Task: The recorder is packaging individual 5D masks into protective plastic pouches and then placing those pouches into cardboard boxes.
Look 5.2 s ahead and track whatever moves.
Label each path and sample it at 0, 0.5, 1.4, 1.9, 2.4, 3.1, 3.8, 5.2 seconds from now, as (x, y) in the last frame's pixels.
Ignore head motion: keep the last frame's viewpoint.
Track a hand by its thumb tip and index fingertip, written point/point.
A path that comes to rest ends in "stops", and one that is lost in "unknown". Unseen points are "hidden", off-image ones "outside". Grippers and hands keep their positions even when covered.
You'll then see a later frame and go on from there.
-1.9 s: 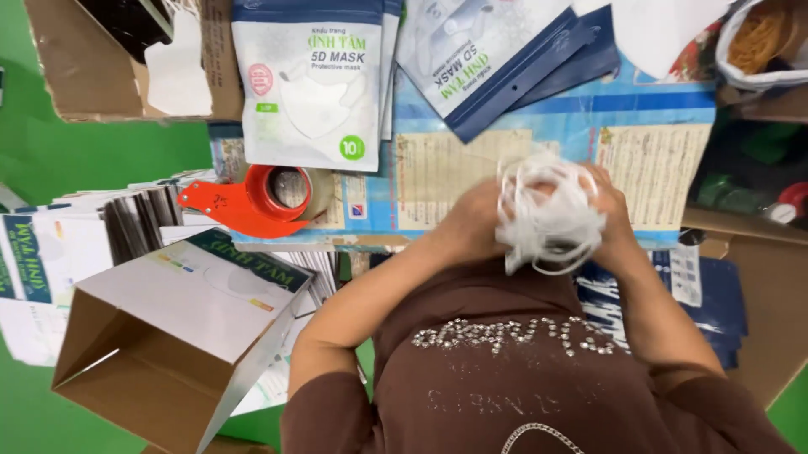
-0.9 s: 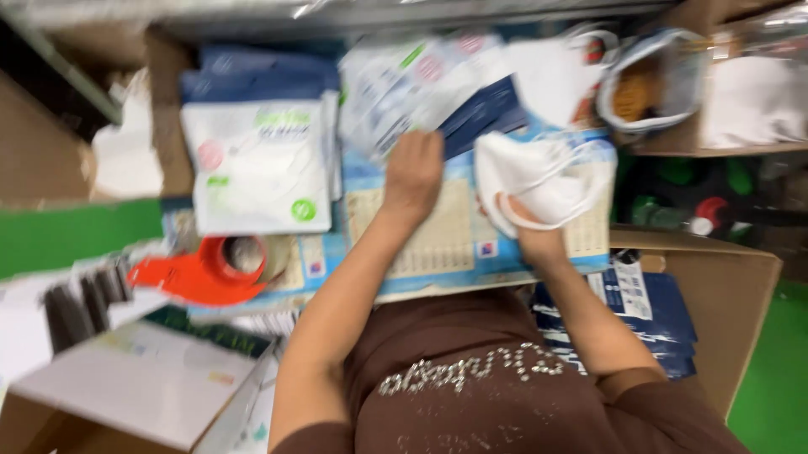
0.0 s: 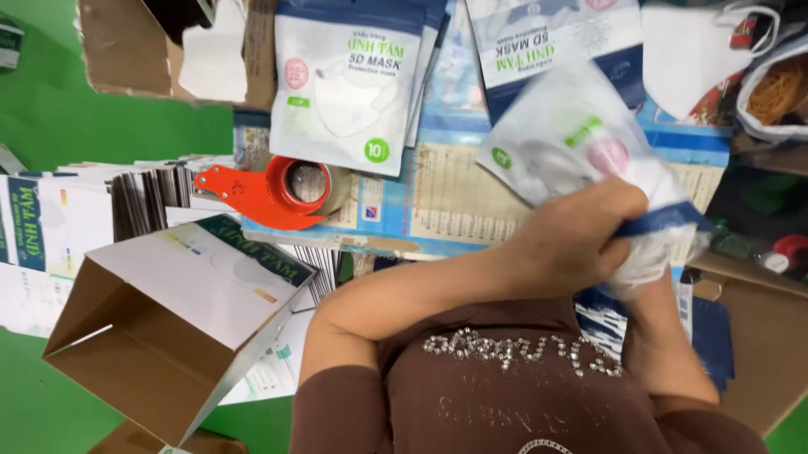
white and navy mask pouch: (587, 158) (620, 252) (535, 205) (302, 118) (336, 57) stops
stack of white masks: hidden hidden hidden hidden outside (698, 236) (532, 249) (653, 135)
white and navy mask pouch: (553, 38) (553, 38) (553, 38) (553, 38) (553, 38) (553, 38) (553, 38) (570, 73)
left hand: (617, 242)/(632, 210) (621, 262)/(643, 207) (501, 179)/(482, 140) (308, 123)/(230, 83) (378, 129)/(305, 62) (483, 242)/(532, 163) (518, 234)/(538, 203) (559, 134)/(558, 130)
right hand: (613, 217)/(614, 199) (600, 249)/(602, 236) (599, 233)/(592, 222) unknown

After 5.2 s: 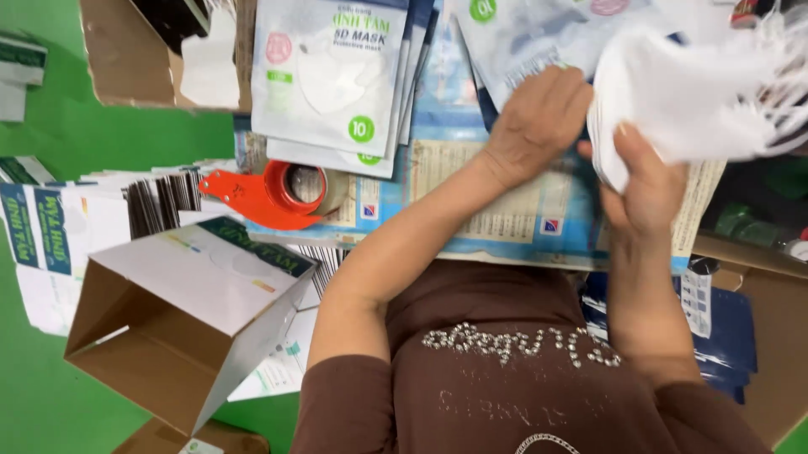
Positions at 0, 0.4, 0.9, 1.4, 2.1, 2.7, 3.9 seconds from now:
stack of white masks: (688, 98) (678, 143) (641, 184) hidden hidden hidden hidden
white and navy mask pouch: (537, 40) (572, 43) (548, 102) (606, 167) (556, 268) (347, 88) (404, 271)
stack of filled mask pouches: (347, 95) (347, 95) (347, 95) (347, 95) (347, 95) (388, 94) (497, 200)
left hand: (575, 108)/(573, 104) (598, 130)/(597, 118) (614, 191)/(618, 160) (622, 197)/(620, 164) (516, 193)/(510, 176) (335, 47)/(295, 22) (436, 237)/(425, 188)
right hand: (624, 137)/(639, 102) (612, 155)/(601, 127) (606, 167)/(607, 116) (639, 201)/(641, 190) (604, 252)/(602, 238) (416, 67)/(420, 53) (557, 246)/(538, 197)

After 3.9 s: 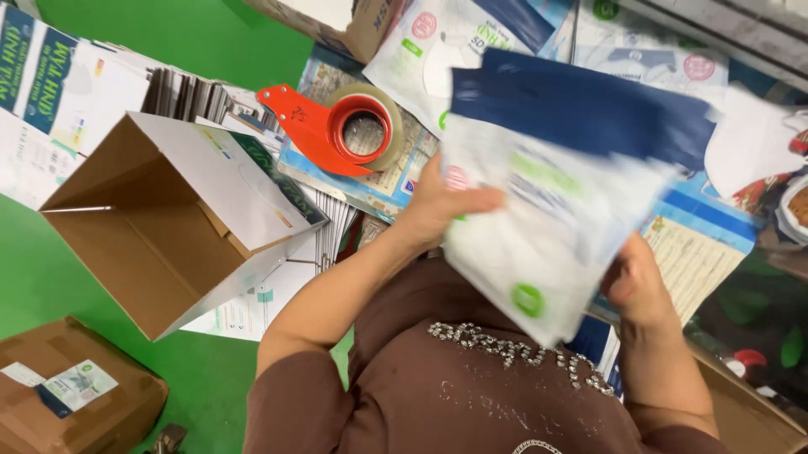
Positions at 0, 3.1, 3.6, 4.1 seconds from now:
stack of white masks: hidden outside (602, 227) (598, 210)
left hand: (500, 205)/(501, 156) (543, 130)/(536, 118) (589, 249)/(599, 198) (576, 248)/(598, 200)
right hand: (586, 262)/(586, 211) outside (590, 265)/(647, 198) (580, 253)/(616, 213)

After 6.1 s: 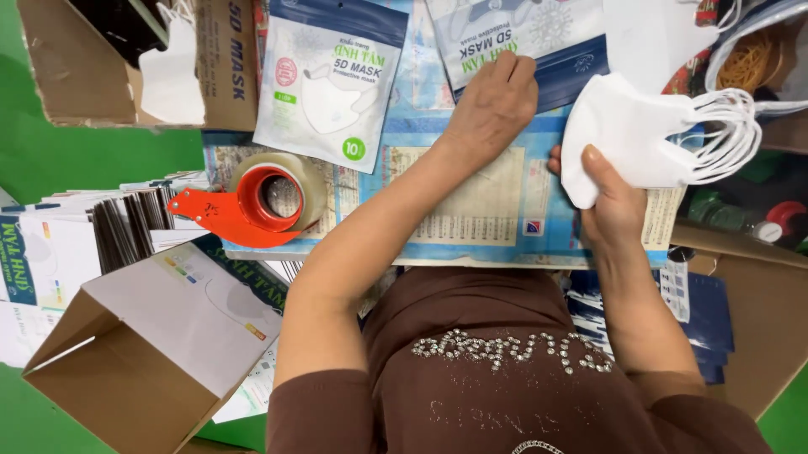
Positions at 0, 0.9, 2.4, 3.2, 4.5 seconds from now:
stack of white masks: (638, 136) (604, 146) hidden hidden hidden
white and navy mask pouch: (524, 38) (481, 51) (561, 242) (535, 193) (213, 86)
left hand: (518, 96)/(517, 91) (528, 139)/(530, 126) (569, 242)/(568, 225) (515, 212)/(500, 197) (400, 131)/(344, 42)
right hand: (587, 146)/(583, 124) (536, 166)/(531, 136) (580, 217)/(584, 217) (610, 207)/(609, 189) outside

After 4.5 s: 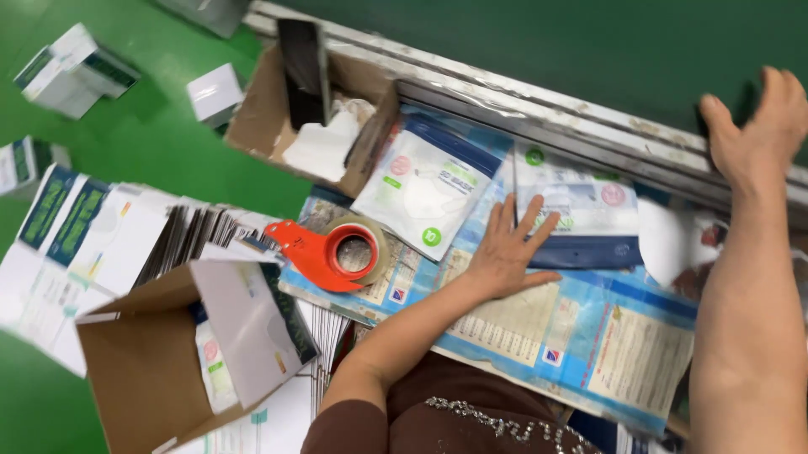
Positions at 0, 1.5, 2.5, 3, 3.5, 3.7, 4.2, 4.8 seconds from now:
stack of white masks: hidden hidden (765, 116) (597, 342) (636, 351) (595, 353) (585, 415) (715, 352)
white and navy mask pouch: (578, 208) (578, 208) (578, 208) (578, 208) (578, 208) (578, 208) (578, 208) (629, 247)
left hand: (558, 282)/(557, 216) (551, 242)/(526, 201) (535, 231)/(519, 203) (574, 355)/(585, 313) (555, 377)/(596, 335) (568, 359)/(581, 332) (572, 382)/(590, 358) (617, 289)/(618, 287)
right hand: (713, 117)/(761, 84) (710, 109)/(758, 75) (799, 110)/(803, 117) (583, 369)/(613, 322) (624, 388)/(635, 366) (588, 381)/(606, 357) (581, 403)/(592, 363) (669, 344)/(663, 330)

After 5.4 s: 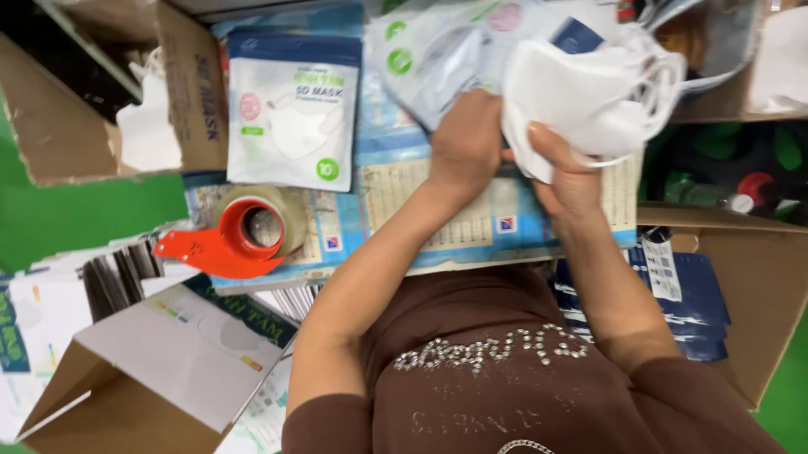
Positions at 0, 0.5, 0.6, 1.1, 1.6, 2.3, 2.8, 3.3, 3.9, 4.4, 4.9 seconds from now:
stack of white masks: (583, 101) (633, 155) (561, 221) hidden hidden hidden hidden hidden hidden hidden hidden
white and navy mask pouch: (461, 63) (488, 105) (506, 125) (561, 202) (540, 239) (527, 210) (292, 134) (205, 135) (167, 164) stops
stack of white masks: hidden hidden hidden hidden hidden hidden hidden hidden (355, 182) (475, 253) (506, 220)
left hand: (500, 120)/(503, 111) (537, 178)/(528, 159) (546, 200)/(535, 174) (568, 260)/(566, 190) (555, 219)/(551, 207) (510, 212)/(484, 148) (278, 118)/(229, 80) (247, 166)/(211, 141) (356, 190)/(343, 164) (381, 294)/(408, 185) (413, 309)/(440, 221)
right hand: (533, 131)/(537, 107) (540, 165)/(544, 136) (525, 188)/(540, 151) (570, 210)/(552, 198) (561, 219)/(562, 204) (590, 231)/(588, 224) (513, 108)/(542, 39) outside (404, 226)/(372, 140) (470, 270)/(466, 203) (484, 249)/(499, 217)

